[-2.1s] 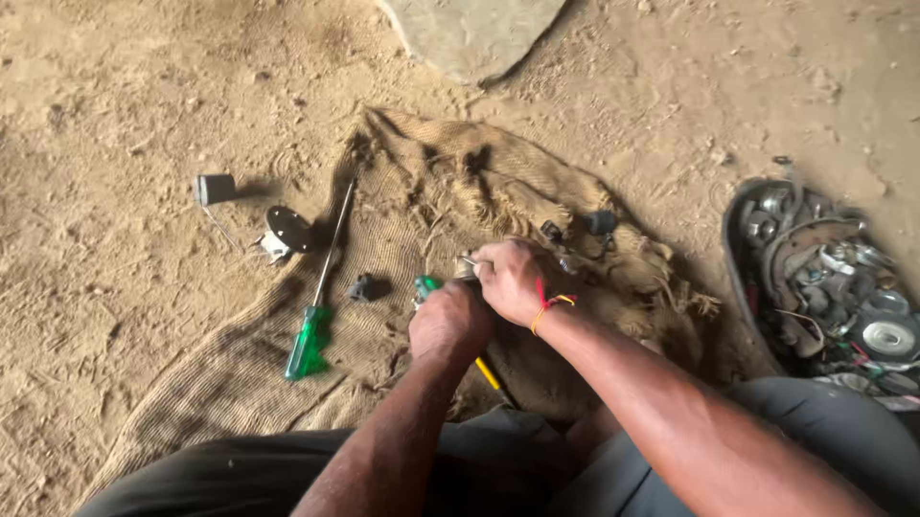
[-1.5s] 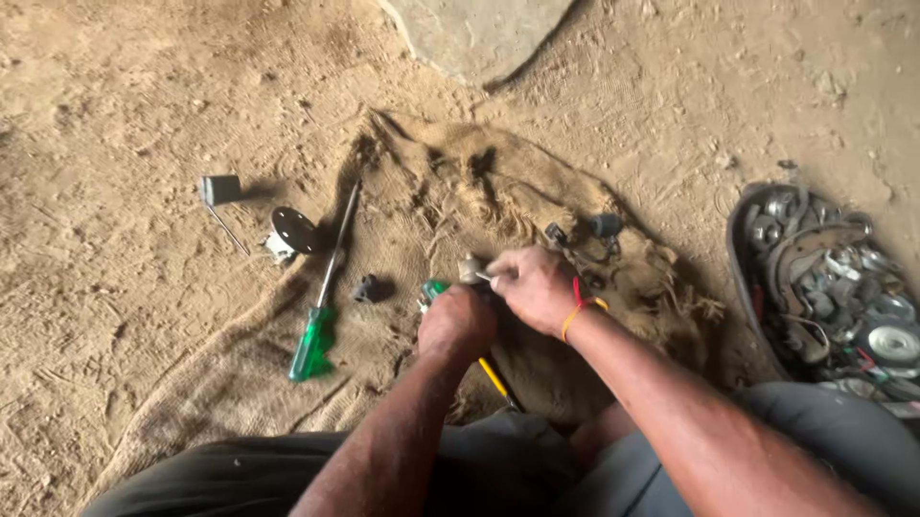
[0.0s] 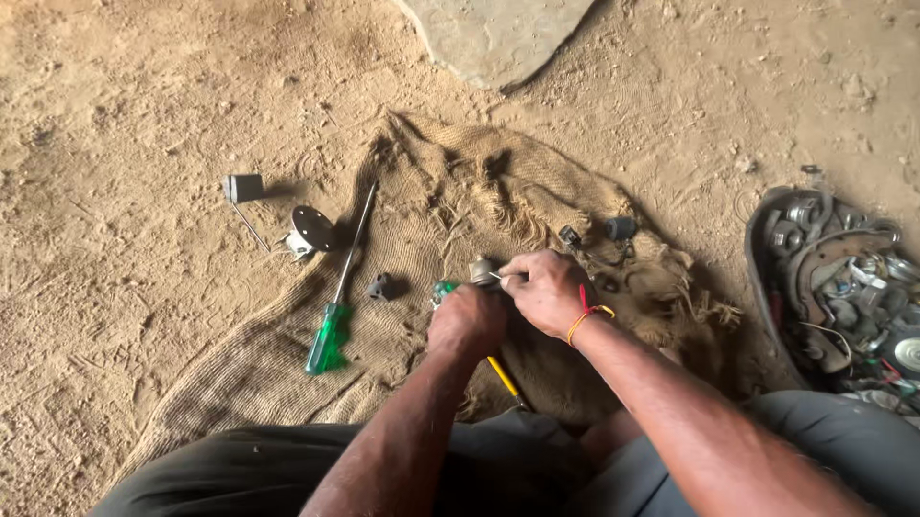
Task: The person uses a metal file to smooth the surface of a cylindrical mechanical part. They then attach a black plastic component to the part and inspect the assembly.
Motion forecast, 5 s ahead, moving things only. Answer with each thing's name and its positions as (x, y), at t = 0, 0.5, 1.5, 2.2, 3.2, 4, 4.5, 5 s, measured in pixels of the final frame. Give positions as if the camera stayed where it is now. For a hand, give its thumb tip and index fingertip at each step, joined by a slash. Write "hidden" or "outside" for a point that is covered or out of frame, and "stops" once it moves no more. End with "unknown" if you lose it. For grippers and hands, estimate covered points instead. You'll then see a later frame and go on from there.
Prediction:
flat metal file blade: (499, 276) (492, 277) (491, 276) (489, 273) (493, 272) (517, 268) (504, 265) (513, 235)
left hand: (490, 302)/(471, 316) (485, 296)/(453, 296) (490, 296)/(469, 305) (488, 299)/(469, 311) (488, 289)/(470, 305) (495, 296)/(468, 312) stops
right hand: (506, 285)/(505, 281) (499, 282)/(498, 275) (495, 271)/(495, 268) (495, 280)/(497, 277) (500, 270)/(500, 276) (520, 264)/(518, 252) (518, 263)/(515, 252) (505, 245)/(511, 243)

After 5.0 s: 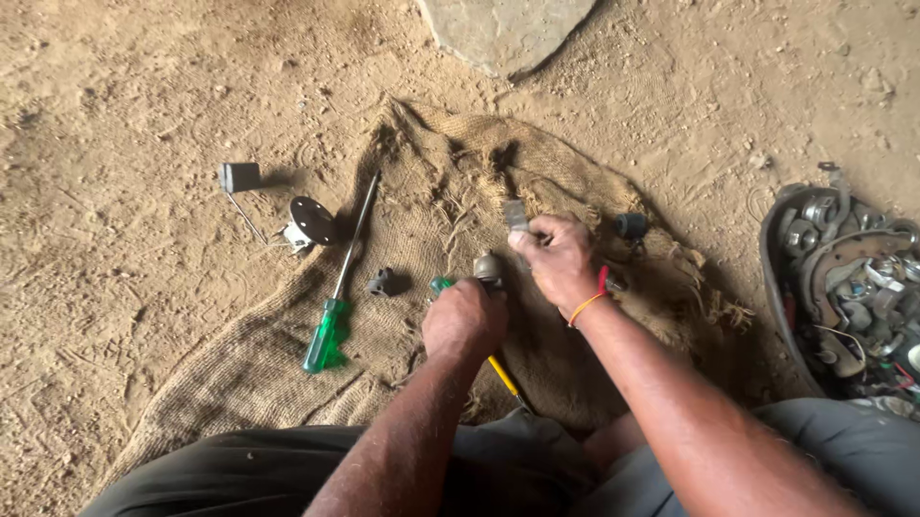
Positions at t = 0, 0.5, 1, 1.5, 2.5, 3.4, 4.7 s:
flat metal file blade: (519, 230) (500, 226) (490, 227) (495, 222) (525, 220) (516, 249) (505, 253)
left hand: (500, 292)/(471, 310) (502, 290)/(475, 305) (500, 290)/(474, 303) (506, 290)/(479, 297) (505, 291)/(477, 306) (511, 299)/(511, 300) (498, 298)/(500, 279)
right hand: (511, 240)/(517, 239) (496, 242)/(497, 223) (483, 239)/(481, 226) (496, 239)/(495, 230) (511, 239)/(513, 225) (507, 268)/(508, 264) (503, 276)/(498, 263)

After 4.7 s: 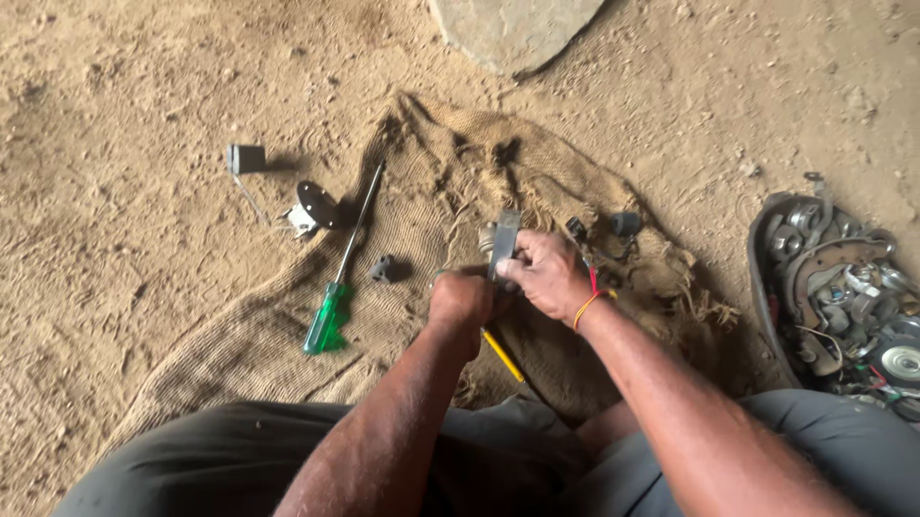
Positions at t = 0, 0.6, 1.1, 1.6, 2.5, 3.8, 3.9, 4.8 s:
flat metal file blade: (503, 244) (514, 229) (528, 224) (522, 224) (506, 232) (513, 231) (515, 225) (518, 223)
right hand: (500, 267)/(496, 254) (510, 248)/(509, 242) (521, 238)/(521, 233) (510, 239)/(510, 236) (500, 255)/(499, 250) (506, 257)/(509, 252) (517, 236)/(520, 231) (507, 240)/(508, 233)

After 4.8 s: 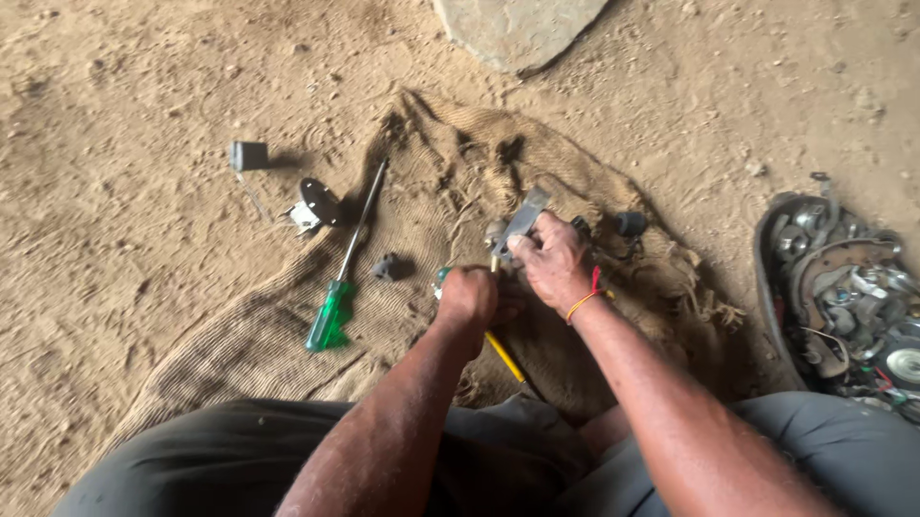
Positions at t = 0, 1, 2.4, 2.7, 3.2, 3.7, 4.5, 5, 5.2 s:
flat metal file blade: (520, 223) (514, 226) (505, 238) (519, 221) (520, 221) (519, 221) (518, 223) (511, 230) (512, 231)
left hand: (492, 281)/(509, 281) (499, 273)/(511, 281) (495, 320)/(480, 311) (498, 276)/(506, 278) (498, 268)/(517, 275) (497, 274)/(516, 282) (499, 273)/(515, 277) (491, 281)/(510, 284) (494, 278)/(511, 282)
right hand: (509, 240)/(510, 232) (506, 245)/(504, 238) (499, 255)/(498, 241) (512, 237)/(513, 228) (509, 241)/(511, 234) (519, 233)/(516, 226) (515, 238)/(514, 230) stops

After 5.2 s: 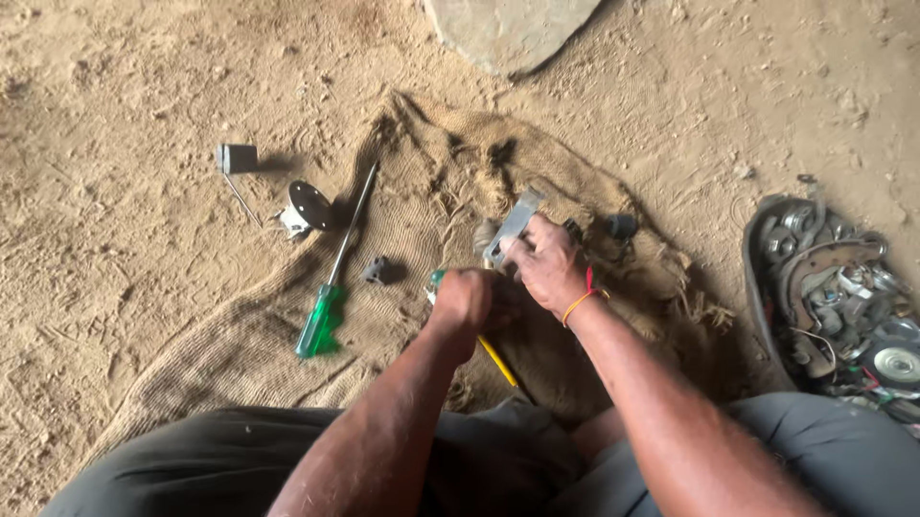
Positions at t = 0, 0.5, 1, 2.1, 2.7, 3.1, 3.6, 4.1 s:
flat metal file blade: (512, 228) (526, 217) (514, 225) (516, 223) (526, 216) (521, 217) (517, 221) (515, 225)
left hand: (493, 276)/(510, 280) (496, 267)/(505, 273) (501, 266)/(511, 274) (496, 269)/(510, 272) (506, 264)/(508, 276) (511, 262)/(514, 273) (507, 265)/(511, 274) (513, 260)/(514, 274)

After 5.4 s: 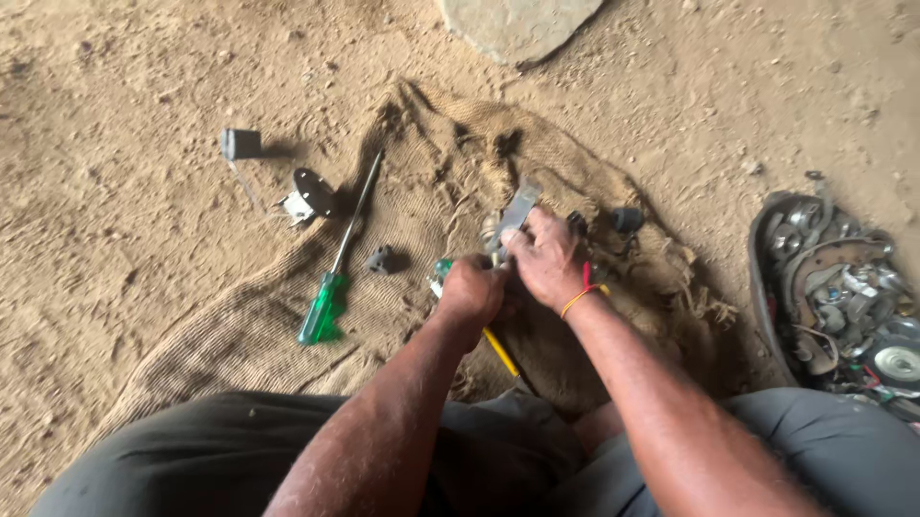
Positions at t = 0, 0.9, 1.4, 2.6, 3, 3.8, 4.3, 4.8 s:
flat metal file blade: (513, 218) (512, 219) (511, 225) (534, 206) (534, 208) (530, 210) (521, 216) (518, 220)
left hand: (508, 264)/(509, 270) (504, 265)/(512, 271) (502, 281)/(508, 290) (507, 267)/(513, 269) (506, 268)/(512, 273) (518, 300)/(518, 280) (497, 274)/(503, 270) (502, 272)/(516, 272)
right hand: (509, 232)/(515, 226) (505, 247)/(520, 247) (511, 240)/(514, 236) (527, 226)/(528, 228) (524, 223)/(522, 221) (518, 225)/(521, 225) (511, 236)/(515, 233) (511, 236)/(513, 241)

